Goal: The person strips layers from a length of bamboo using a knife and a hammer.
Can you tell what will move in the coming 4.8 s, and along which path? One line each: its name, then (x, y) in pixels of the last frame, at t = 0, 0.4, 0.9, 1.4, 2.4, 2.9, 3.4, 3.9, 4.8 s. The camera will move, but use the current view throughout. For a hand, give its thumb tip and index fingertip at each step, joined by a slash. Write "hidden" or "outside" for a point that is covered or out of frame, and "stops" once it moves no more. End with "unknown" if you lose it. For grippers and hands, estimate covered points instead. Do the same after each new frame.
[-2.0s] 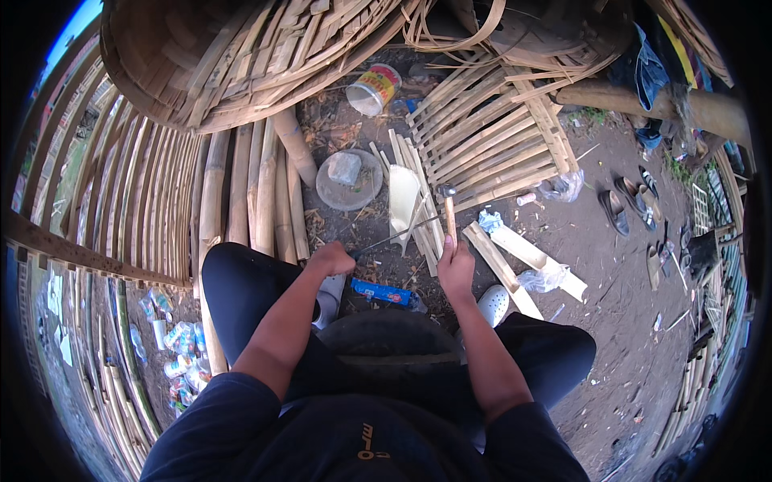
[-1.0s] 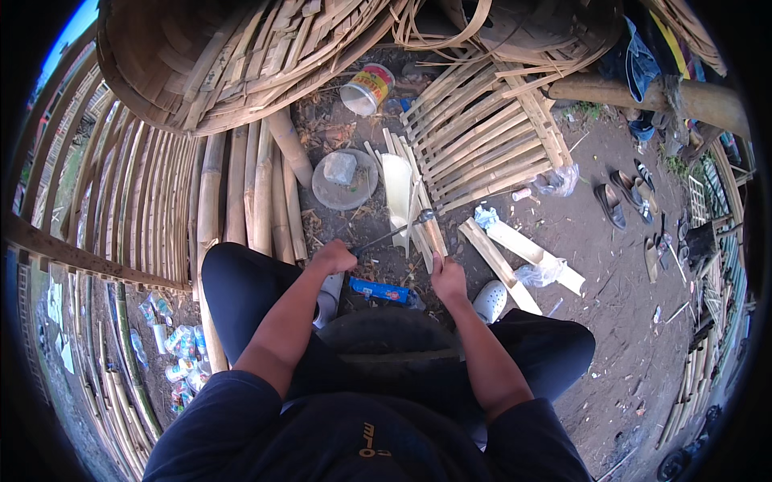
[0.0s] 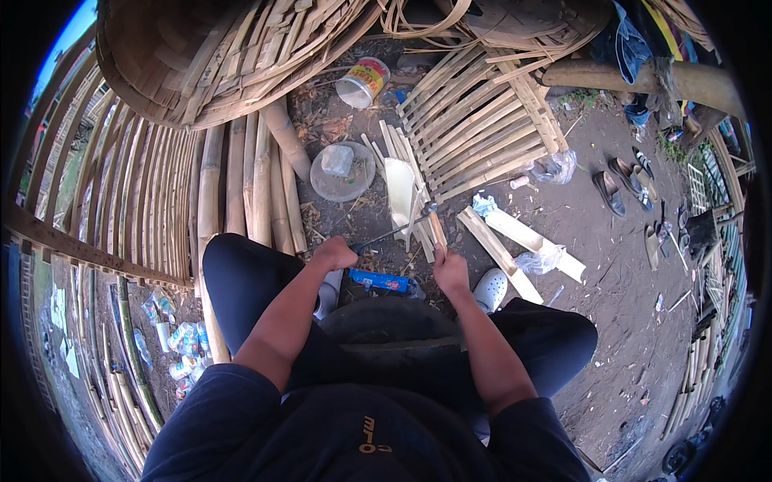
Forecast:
long knife with black handle: (384, 236) (387, 236) (383, 236) (388, 234) (386, 236) (381, 223) (384, 221) (387, 224) (379, 221)
hammer with wooden handle: (437, 227) (483, 189) (435, 232) (444, 212) (434, 230) (442, 246) (440, 225) (412, 225) (420, 209)
wide pale bamboo piece: (399, 199) (399, 200) (394, 193) (395, 197) (396, 196) (367, 183) (394, 183) (410, 176) (382, 167)
thin bamboo strip: hidden hidden hidden hidden hidden hidden (412, 198) (434, 186) (406, 158)
left hand: (346, 261)/(341, 265) (346, 264)/(340, 260) (350, 264)/(344, 261) (350, 266)/(343, 265) (353, 267)/(346, 265) (354, 261)/(348, 265) (354, 250)/(344, 247) (366, 247)/(357, 247) (367, 251)/(364, 256)
right hand: (438, 247)/(443, 262) (455, 225)/(453, 238) (438, 251)/(444, 265) (445, 234)/(447, 246) (437, 245)/(441, 259) (444, 258)/(447, 275) (436, 248)/(434, 261) (415, 245)/(422, 256) (410, 228)/(417, 235)

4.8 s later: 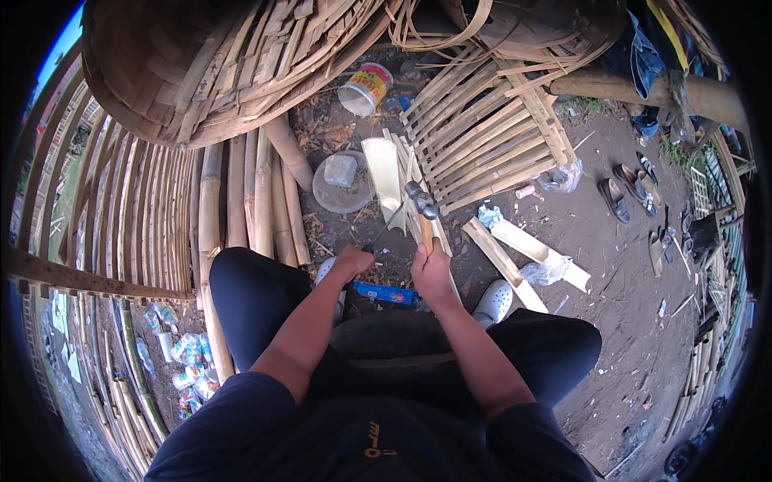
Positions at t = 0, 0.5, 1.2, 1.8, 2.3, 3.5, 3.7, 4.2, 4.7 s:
hammer with wooden handle: (425, 224) (407, 238) (404, 221) (410, 242) (379, 246) (395, 234) (392, 248) (397, 245) (384, 235)
wide pale bamboo piece: (385, 178) (389, 175) (376, 177) (398, 192) (397, 191) (371, 179) (372, 176) (376, 190) (355, 179)
thin bamboo strip: (409, 169) (416, 175) (407, 173) (421, 206) (416, 207) (393, 192) (395, 189) (400, 206) (379, 191)
left hand: (370, 265)/(368, 270) (368, 265)/(367, 270) (370, 271)/(366, 276) (369, 274)/(365, 279) (369, 278)/(363, 284) stops
right hand: (415, 244)/(422, 250) (411, 251)/(419, 259) (402, 243)/(410, 249) (409, 258)/(420, 267) (392, 264)/(405, 268) (405, 256)/(416, 263) (399, 262)/(409, 268) (403, 259)/(414, 267) (392, 255)/(404, 259)

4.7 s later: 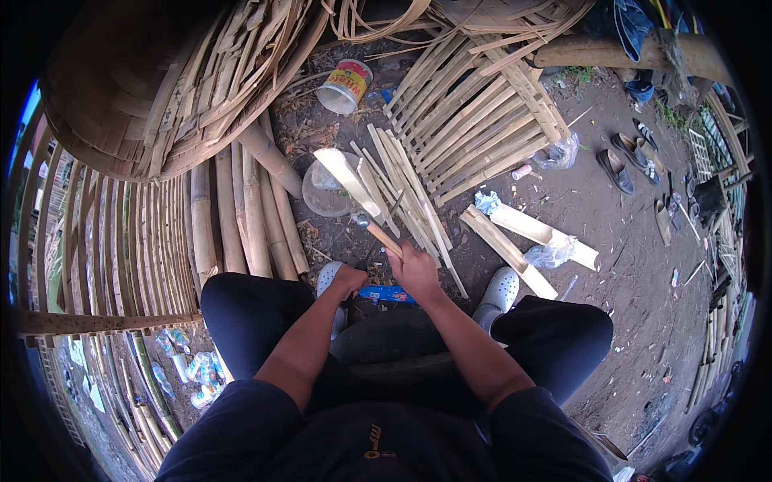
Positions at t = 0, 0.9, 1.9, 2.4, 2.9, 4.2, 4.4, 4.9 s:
hammer with wooden handle: (381, 236) (398, 251) (408, 208) (418, 203) (416, 251) (405, 203) (411, 204) (406, 223)
wide pale bamboo piece: (349, 181) (366, 194) (354, 186) (340, 188) (342, 188) (345, 214) (340, 205) (334, 209)
thin bamboo strip: (374, 190) (392, 208) (381, 202) (362, 199) (363, 200) (373, 229) (363, 216) (355, 218)
right hand: (391, 256)/(404, 258) (403, 267)/(414, 273) (418, 223)/(422, 227) (421, 223)/(425, 228) (419, 254)/(425, 258) (412, 221)/(415, 231) (413, 222)/(416, 233) (412, 233)/(415, 243)

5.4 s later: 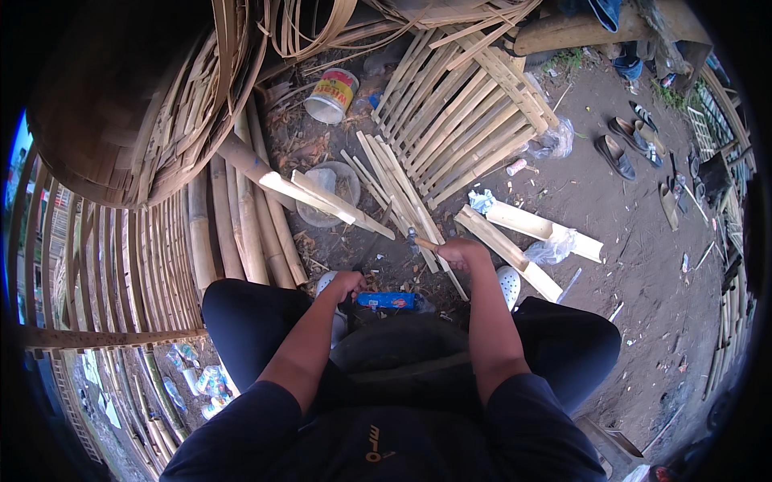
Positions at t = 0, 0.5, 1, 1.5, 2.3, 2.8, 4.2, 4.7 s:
long knife with black handle: (365, 249) (377, 247) (373, 253) (372, 262) (369, 273) (365, 275) (353, 205) (368, 204)
hammer with wooden handle: (426, 243) (409, 236) (380, 222) (390, 243) (377, 202) (378, 215) (438, 291) (438, 291)
wide pale bamboo piece: (314, 200) (375, 154) (387, 159) (397, 174) (359, 173) (363, 158) (388, 168) (388, 168)
thin bamboo strip: (341, 204) (395, 162) (408, 167) (419, 188) (387, 171) (384, 163) (383, 174) (383, 174)
left hand: (365, 284)/(361, 287) (379, 273)/(378, 274) (372, 279)/(371, 282) (370, 289)/(367, 293) (374, 295)/(370, 297) (372, 295)/(367, 298) (347, 245)/(340, 252) (367, 231)/(362, 236)
right hand: (435, 250)/(445, 259) (419, 245)/(435, 260) (390, 234)/(403, 245) (398, 255)/(407, 264) (385, 230)/(391, 239) (387, 238)/(396, 248) (377, 232)/(379, 239) (370, 233)/(372, 234)

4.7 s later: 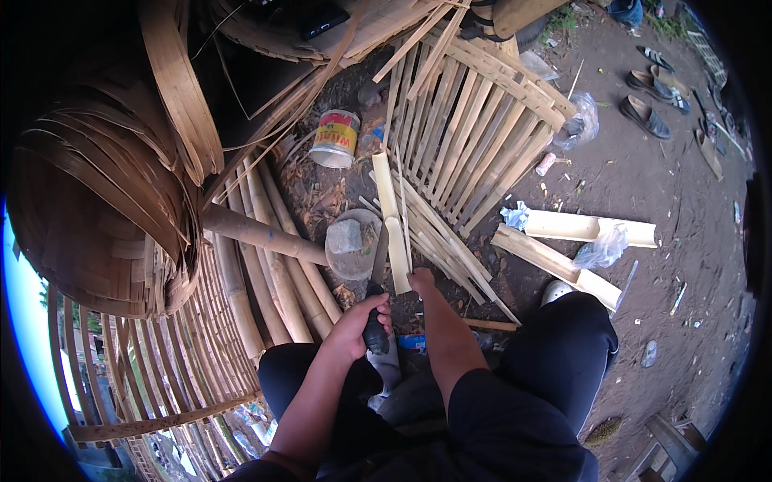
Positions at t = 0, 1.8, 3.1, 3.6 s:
long knife with black handle: (379, 268) (367, 281) (365, 286) (396, 334)
wide pale bamboo piece: (390, 219) (388, 218) (386, 405) (271, 455)
thin bamboo strip: (404, 211) (403, 210) (345, 252) (311, 303)
left hand: (383, 296)/(380, 302) (379, 295)/(374, 302) (387, 279)/(390, 283) (404, 305)/(420, 303)
right hand: (406, 275)/(409, 275) (417, 280)/(414, 268) (446, 277)/(429, 263) (427, 335)/(395, 325)

